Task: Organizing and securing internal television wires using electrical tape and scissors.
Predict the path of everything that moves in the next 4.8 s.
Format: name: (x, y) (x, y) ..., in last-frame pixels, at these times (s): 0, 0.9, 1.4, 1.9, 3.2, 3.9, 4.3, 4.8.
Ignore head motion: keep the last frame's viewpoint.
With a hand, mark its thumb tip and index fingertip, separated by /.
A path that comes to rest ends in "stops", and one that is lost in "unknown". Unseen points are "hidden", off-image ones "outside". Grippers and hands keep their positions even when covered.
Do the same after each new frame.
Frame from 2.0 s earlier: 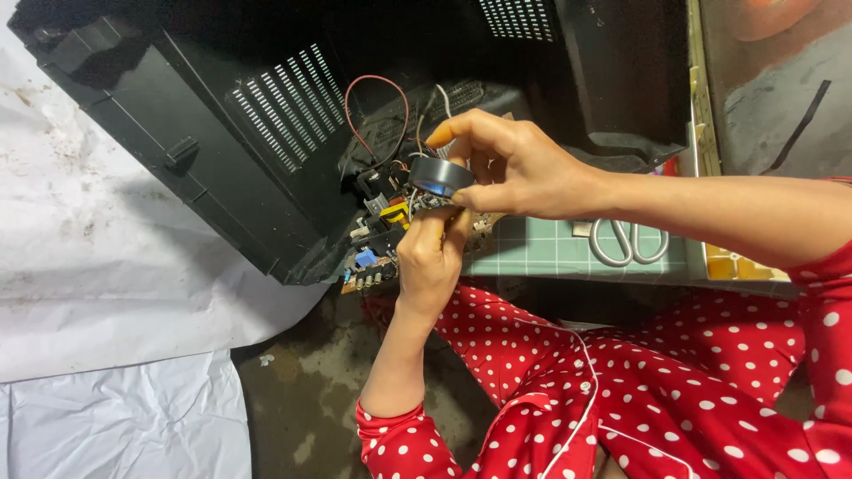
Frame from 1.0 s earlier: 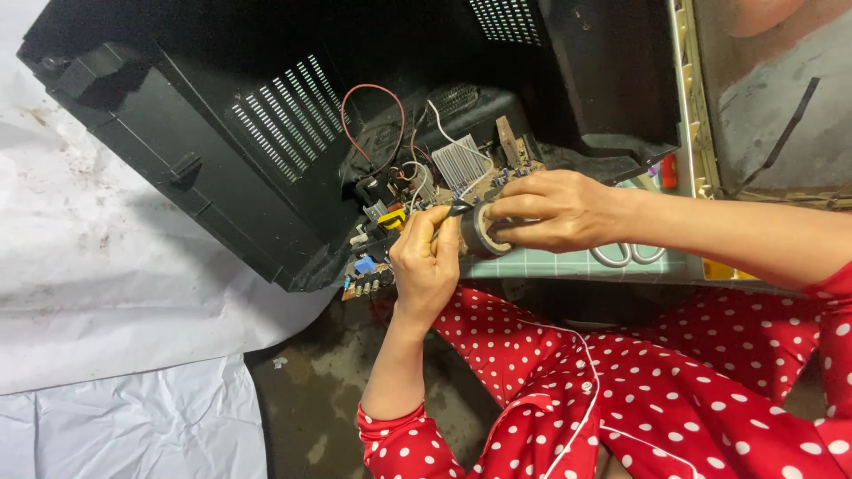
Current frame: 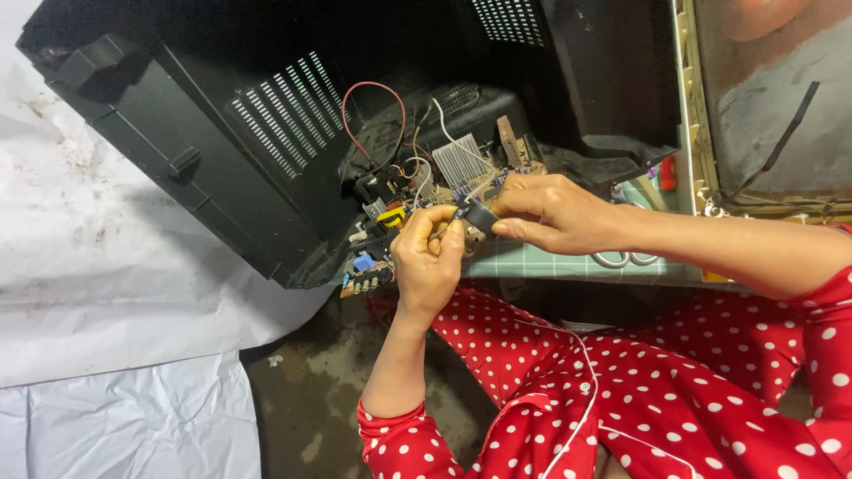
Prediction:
black electrical tape roll: (481, 217) (491, 232) (500, 250) (470, 210) (461, 158) (450, 191) (474, 215) (500, 235)
white wire: (475, 156) (458, 154) (491, 228) (486, 224) (467, 211) (451, 138) (464, 152) (466, 154)
left hand: (455, 222)/(458, 212) (466, 226)/(468, 227) (476, 239)/(475, 235) (474, 237)/(475, 234) (462, 229)/(452, 228) (455, 216)/(455, 215) (449, 216)/(457, 208) (444, 218)/(449, 205)
right hand: (498, 229)/(503, 227) (494, 182)/(487, 175) (501, 228)/(470, 243) (482, 204)/(463, 216) (476, 146)/(447, 144) (461, 189)/(454, 199) (495, 228)/(480, 239) (504, 245)/(488, 212)

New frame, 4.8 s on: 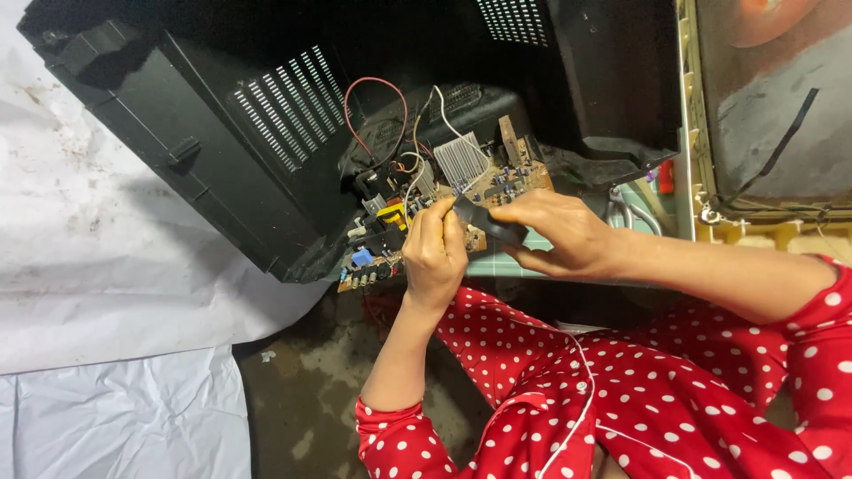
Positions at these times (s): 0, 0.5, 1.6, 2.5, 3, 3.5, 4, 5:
black electrical tape roll: (503, 229) (507, 228) (491, 224) (489, 236) (486, 223) (483, 230) (485, 231) (503, 228)
gray-handled scissors: (626, 213) (626, 213) (626, 213) (603, 235) (618, 277) (608, 274) (601, 229) (615, 215)
white wire: (473, 148) (490, 162) (491, 167) (486, 163) (476, 156) (482, 154) (492, 159) (510, 166)
left hand: (448, 210)/(453, 198) (462, 228)/(477, 217) (478, 221)/(479, 219) (471, 220)/(476, 220) (457, 220)/(464, 216) (474, 233)/(471, 205) (487, 239)/(472, 192) (519, 248)/(467, 179)
right hand: (506, 240)/(493, 206) (520, 229)/(512, 214) (589, 249)/(594, 221) (613, 262)/(634, 218) (630, 313)/(620, 272) (621, 330)/(597, 261) (620, 292)/(592, 210) (636, 277)/(601, 195)

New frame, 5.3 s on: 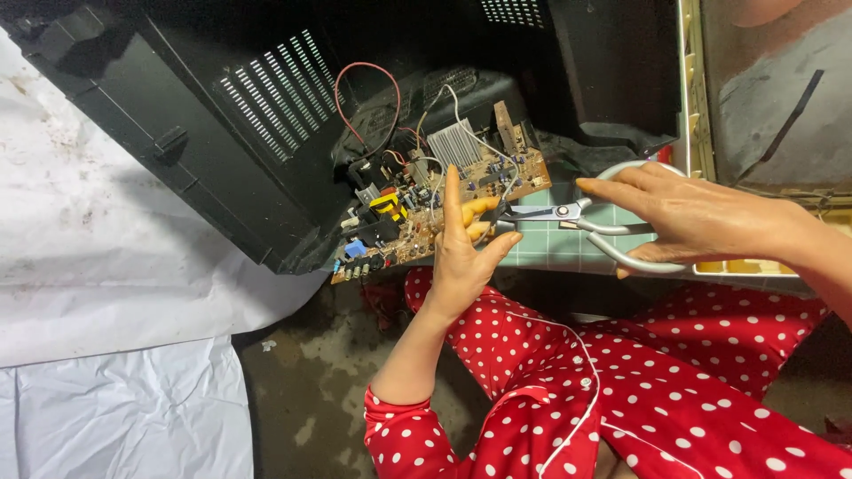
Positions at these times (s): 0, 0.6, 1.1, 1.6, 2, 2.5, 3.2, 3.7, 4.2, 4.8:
black electrical tape roll: (495, 224) (472, 224) (474, 229) (481, 229) (489, 219) (494, 221) (501, 228) (503, 235) (523, 248) (537, 284)
gray-handled scissors: (590, 217) (610, 261) (550, 241) (542, 218) (529, 225) stops
white wire: (503, 158) (475, 143) (469, 146) (468, 146) (474, 141) (487, 149) (485, 158) (481, 162) (492, 162) (503, 186)
left hand: (515, 241)/(451, 172) (474, 227)/(435, 170) (474, 229)/(440, 185) (477, 231)/(449, 191) (472, 223)/(461, 194) (479, 219)/(462, 193) (482, 225)/(484, 223) (468, 217)/(477, 226) (480, 219)/(483, 218) (492, 241)/(489, 232)
right hand: (630, 267)/(591, 185) (616, 279)/(603, 223) (559, 252)/(555, 211) (563, 224)/(556, 193) (505, 246)/(504, 212) (495, 236)/(497, 228) (504, 238)/(496, 227) (506, 246)/(508, 233) (526, 257)/(519, 250) (545, 277)/(526, 280)

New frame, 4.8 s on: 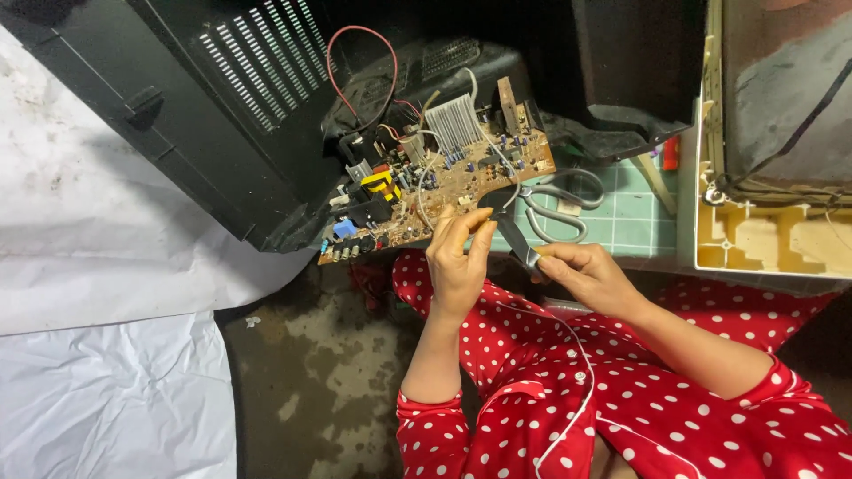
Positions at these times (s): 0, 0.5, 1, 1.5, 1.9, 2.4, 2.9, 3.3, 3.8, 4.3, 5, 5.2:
black electrical tape roll: (535, 267) (523, 274) (527, 276) (509, 270) (504, 275) (503, 270) stops
gray-handled scissors: (546, 201) (546, 201) (546, 201) (546, 201) (546, 201) (536, 218) (564, 266) (540, 266) (498, 267) (452, 262) (432, 272) (441, 270)
left hand: (493, 222)/(490, 212) (498, 273)/(502, 271) (513, 280)/(510, 266) (514, 271)/(508, 257) (501, 267)/(507, 260) (501, 263)/(504, 251) (505, 264)/(507, 258) (504, 263)/(505, 257) (505, 264)/(506, 256) (504, 265)/(505, 259) stops
right hand: (544, 260)/(524, 263) (546, 252)/(531, 272) (542, 270)/(529, 278) (547, 255)/(549, 253) (558, 214)/(554, 185) (556, 222)/(571, 186) (613, 282)/(596, 229) (651, 269)/(604, 213) (637, 272)/(590, 211) (633, 263)/(576, 204) (616, 262)/(569, 206) (614, 262)/(566, 207)

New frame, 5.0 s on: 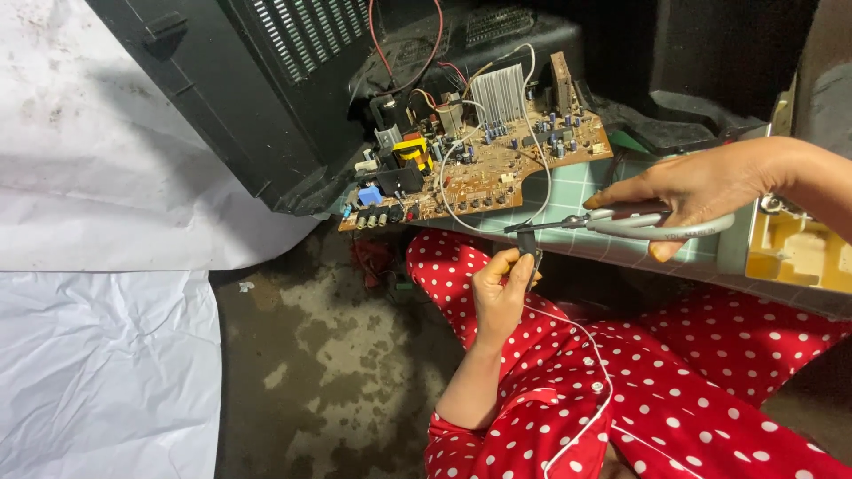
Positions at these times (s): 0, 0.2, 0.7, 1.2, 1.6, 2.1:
gray-handled scissors: (616, 222) (615, 223) (614, 226) (631, 226) (618, 205) (611, 204)
white wire: (545, 162) (544, 163) (545, 167) (537, 80) stops
left hand: (530, 264)/(531, 258) (531, 264)/(533, 259) (534, 266)/(537, 262) (539, 269)/(540, 264) (544, 268)/(546, 261) (548, 267)/(548, 258)
right hand: (654, 269)/(602, 208) (649, 270)/(598, 209) (644, 231)/(603, 210) (659, 235)/(615, 207) (627, 212)/(615, 182) (624, 211)/(605, 179)

